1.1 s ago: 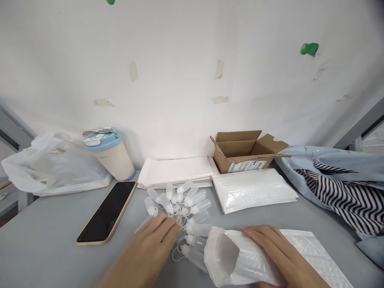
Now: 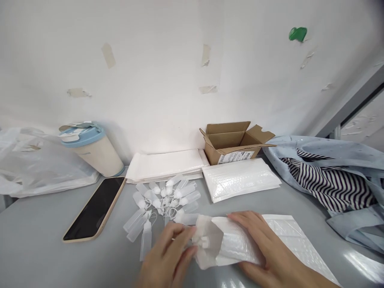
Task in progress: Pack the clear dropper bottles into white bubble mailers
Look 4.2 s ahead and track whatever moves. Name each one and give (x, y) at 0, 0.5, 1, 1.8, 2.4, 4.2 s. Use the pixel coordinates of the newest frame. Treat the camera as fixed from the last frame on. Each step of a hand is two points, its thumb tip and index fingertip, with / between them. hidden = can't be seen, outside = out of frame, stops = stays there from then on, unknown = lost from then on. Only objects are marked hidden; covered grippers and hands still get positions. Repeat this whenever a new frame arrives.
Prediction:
white bubble mailer: (261, 246) (263, 240) (261, 242) (265, 240) (268, 246) (272, 257)
clear dropper bottle: (195, 230) (214, 236) (213, 240) hidden hidden hidden
clear dropper bottle: hidden hidden hidden (197, 229) (213, 240) hidden
right hand: (249, 252)/(228, 220) (244, 245)/(228, 216) (244, 248)/(227, 219) (245, 243)/(232, 215) (241, 246)/(228, 224) (251, 273)/(245, 257)

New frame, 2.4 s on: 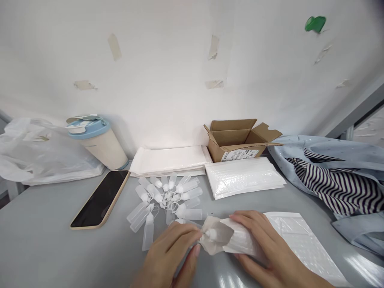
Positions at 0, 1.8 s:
white bubble mailer: (270, 244) (273, 255)
right hand: (242, 243)/(230, 220) (251, 269)/(246, 253)

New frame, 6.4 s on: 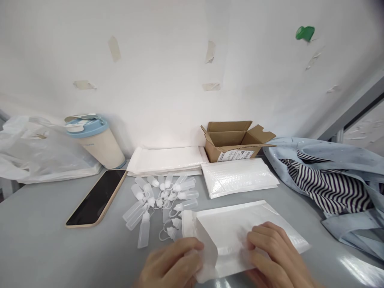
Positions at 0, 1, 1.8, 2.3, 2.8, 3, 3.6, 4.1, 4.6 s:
white bubble mailer: (243, 236) (244, 238) (250, 241) (261, 251) (252, 186) (244, 174) (242, 170) stops
white bubble mailer: (166, 159) (166, 159) (166, 159) (166, 159) (166, 159) (166, 159) (166, 159) (166, 157) (157, 149)
right hand: (257, 255)/(242, 257) (234, 275)/(212, 257) (216, 265)/(202, 241) (245, 281)/(219, 261) (249, 212)/(242, 204) (265, 194)/(246, 187) (257, 185)/(252, 183) (255, 189)/(249, 191) (250, 192)/(242, 187)

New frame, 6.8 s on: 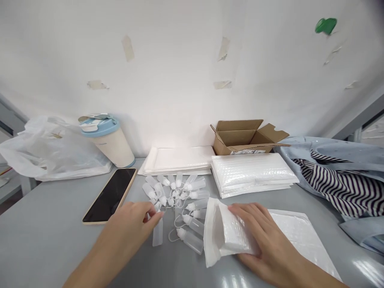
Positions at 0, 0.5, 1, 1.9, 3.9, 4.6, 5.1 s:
white bubble mailer: (267, 240) (269, 247) (264, 249) (270, 241) (263, 254) (272, 255) (273, 243)
clear dropper bottle: (158, 231) (174, 228) (193, 229) (225, 232) hidden hidden hidden
clear dropper bottle: (163, 180) (163, 180) (163, 180) (163, 180) (163, 180) (165, 185) (204, 219)
left hand: (161, 208)/(152, 228) (173, 210)/(165, 225) (206, 246)/(215, 248) (150, 188)/(153, 193) (199, 232)/(196, 252) (161, 188)/(161, 187) (192, 226)/(189, 237)
right hand: (246, 241)/(228, 213) (251, 249)/(227, 220) (242, 258)/(227, 225) (246, 241)/(234, 215) outside/(228, 238) (250, 254)/(235, 228) (248, 240)/(237, 217)

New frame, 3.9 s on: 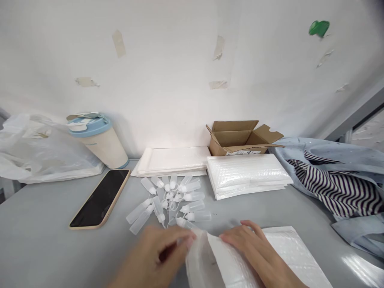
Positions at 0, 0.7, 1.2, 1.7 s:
white bubble mailer: (255, 260) (262, 257) (265, 248) (263, 255)
clear dropper bottle: (157, 182) (158, 187) (197, 223) (207, 234)
left hand: (192, 236)/(189, 257) (153, 190)/(154, 190) (184, 231)/(181, 242) (188, 227)/(189, 246)
right hand: outside/(222, 242) (243, 257)/(228, 231) (241, 243)/(231, 220) (242, 258)/(227, 230)

